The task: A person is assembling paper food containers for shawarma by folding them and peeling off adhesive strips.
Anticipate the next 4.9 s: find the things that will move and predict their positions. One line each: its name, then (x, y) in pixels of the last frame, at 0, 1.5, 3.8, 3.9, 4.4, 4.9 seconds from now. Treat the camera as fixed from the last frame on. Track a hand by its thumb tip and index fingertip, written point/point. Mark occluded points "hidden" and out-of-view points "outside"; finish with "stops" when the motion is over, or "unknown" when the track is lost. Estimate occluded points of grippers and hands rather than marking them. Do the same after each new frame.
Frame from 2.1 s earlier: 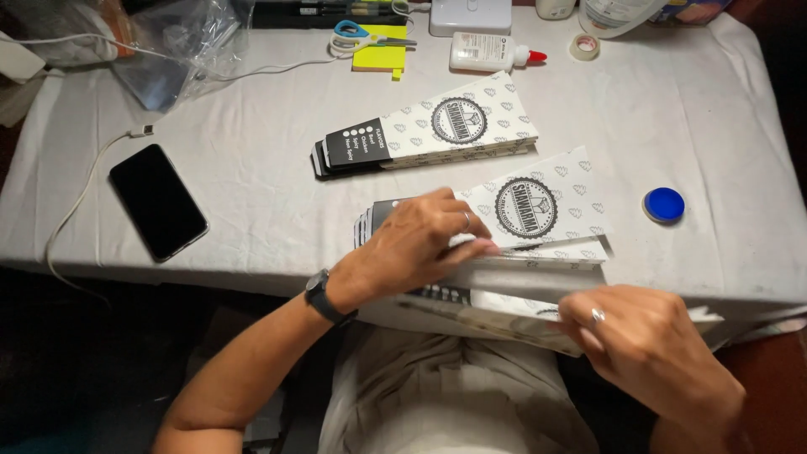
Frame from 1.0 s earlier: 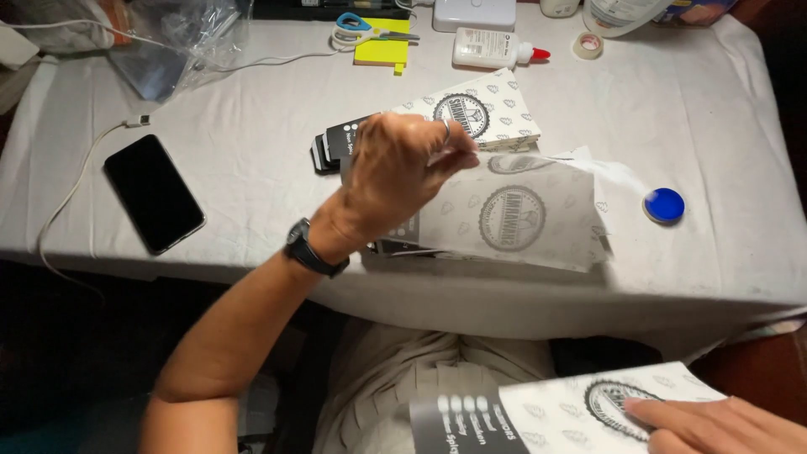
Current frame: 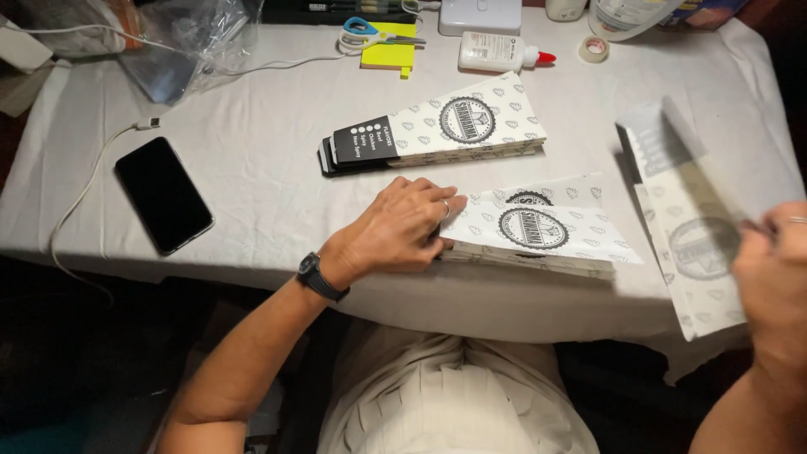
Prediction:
bunch of folded shawarma wrappers: hidden (684, 231) (601, 335) (576, 320) (541, 299) (600, 428)
folded shawarma wrapper: hidden hidden hidden hidden (535, 263) (504, 209)
left hand: (442, 241)/(461, 205) (442, 268)/(475, 179) (564, 311)/(546, 302) (554, 302)/(536, 298) (525, 275)/(515, 266) (487, 158)/(470, 171)

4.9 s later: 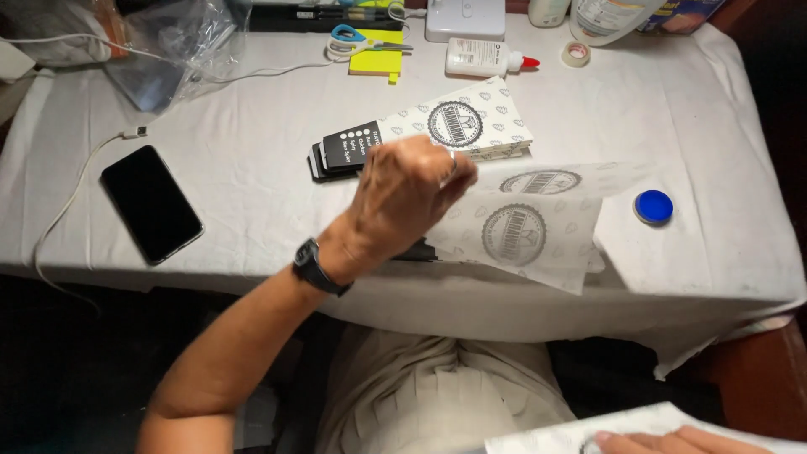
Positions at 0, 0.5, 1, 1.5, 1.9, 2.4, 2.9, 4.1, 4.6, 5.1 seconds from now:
bunch of folded shawarma wrappers: (593, 436) (531, 372) (525, 342) (520, 326) (524, 344) (543, 393) (551, 420) (531, 337) stops
folded shawarma wrapper: hidden hidden hidden (512, 308) (512, 315) (497, 229) (507, 205) (495, 217) (493, 215) (496, 223)
left hand: (473, 171)/(457, 184) (480, 255)/(461, 247) (513, 344)/(503, 325) (500, 324)/(493, 310) (508, 317)/(498, 318) (472, 185)/(461, 184) (478, 211)/(442, 231) (479, 260)/(490, 208) (480, 267)/(485, 208) (524, 330)/(508, 274)
right hand: outside/(586, 436) (588, 372)/(574, 381) (555, 326)/(562, 339) (531, 321)/(539, 301) (549, 312)/(562, 314) (601, 438)/(606, 441) (600, 440)/(611, 441) (575, 337)/(577, 352) (566, 341)/(576, 348) (573, 327)/(575, 343)

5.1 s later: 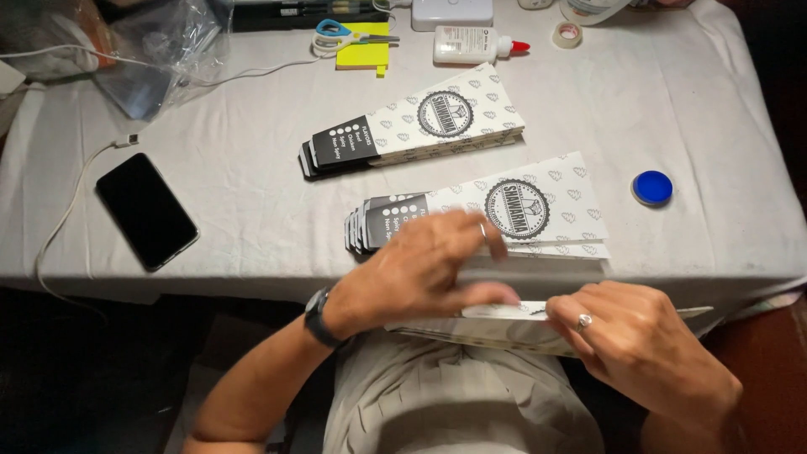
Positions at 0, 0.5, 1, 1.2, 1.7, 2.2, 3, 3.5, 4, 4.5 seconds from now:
bunch of folded shawarma wrappers: (523, 323) (511, 313) (512, 324) (528, 362) (536, 403) (520, 331) (514, 332) (529, 381) (524, 362) (512, 319)
folded shawarma wrapper: hidden (505, 298) (506, 294) (506, 242) (488, 208) (485, 221) (485, 221) hidden hidden hidden
folded shawarma wrapper: hidden hidden hidden hidden hidden hidden (507, 311) (502, 183) (491, 212) (485, 212)
left hand: (512, 315)/(496, 260) (490, 295)/(485, 292) (502, 311)/(483, 295) (491, 231)/(471, 225) (462, 177)/(455, 184) (493, 316)/(475, 313) (502, 318)/(488, 301) (474, 128)/(447, 127) (502, 265)/(447, 257) (494, 299)/(480, 295)
right hand: (563, 310)/(566, 326) (525, 305)/(534, 294) (528, 306)/(549, 301) (569, 404)/(579, 395) (580, 424)/(576, 406) (544, 317)/(556, 329) (533, 318)/(547, 308) (593, 437)/(594, 435) (581, 359)/(564, 358) (525, 307)/(528, 300)

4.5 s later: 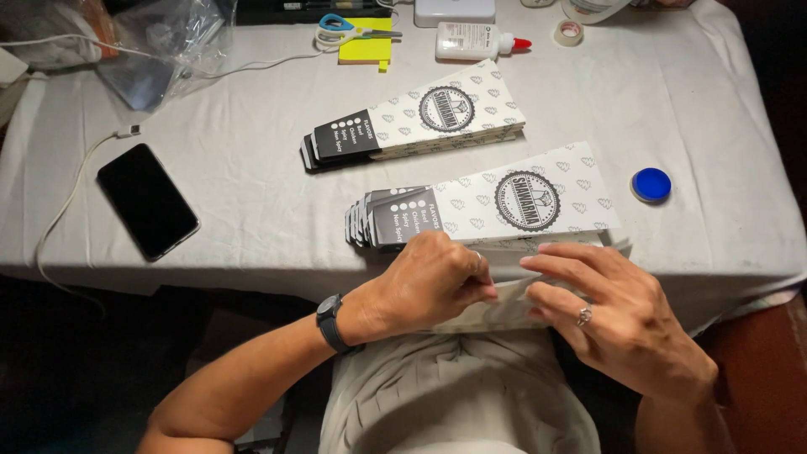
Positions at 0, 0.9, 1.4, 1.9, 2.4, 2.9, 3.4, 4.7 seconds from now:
bunch of folded shawarma wrappers: (517, 313) (549, 374) (520, 331) (520, 318) (539, 368) (537, 357) (528, 340) (527, 323)
folded shawarma wrapper: (508, 293) (501, 186) (491, 209) (491, 209) hidden hidden hidden hidden
folded shawarma wrapper: hidden hidden hidden (512, 297) (509, 190) (488, 185) (491, 194) (487, 210)
left hand: (499, 294)/(484, 290) (486, 145)/(462, 147) (512, 307)/(461, 285) (499, 303)/(489, 296) (487, 146)/(461, 133) (478, 227)/(453, 212) (457, 240)/(489, 145) (509, 295)/(497, 286)
right hand: (531, 300)/(534, 293) (591, 432)/(598, 429) (548, 308)/(562, 323) (526, 302)/(536, 286) (575, 436)/(595, 432) (581, 362)/(572, 364) (565, 339)/(577, 358) (541, 322)/(569, 320)

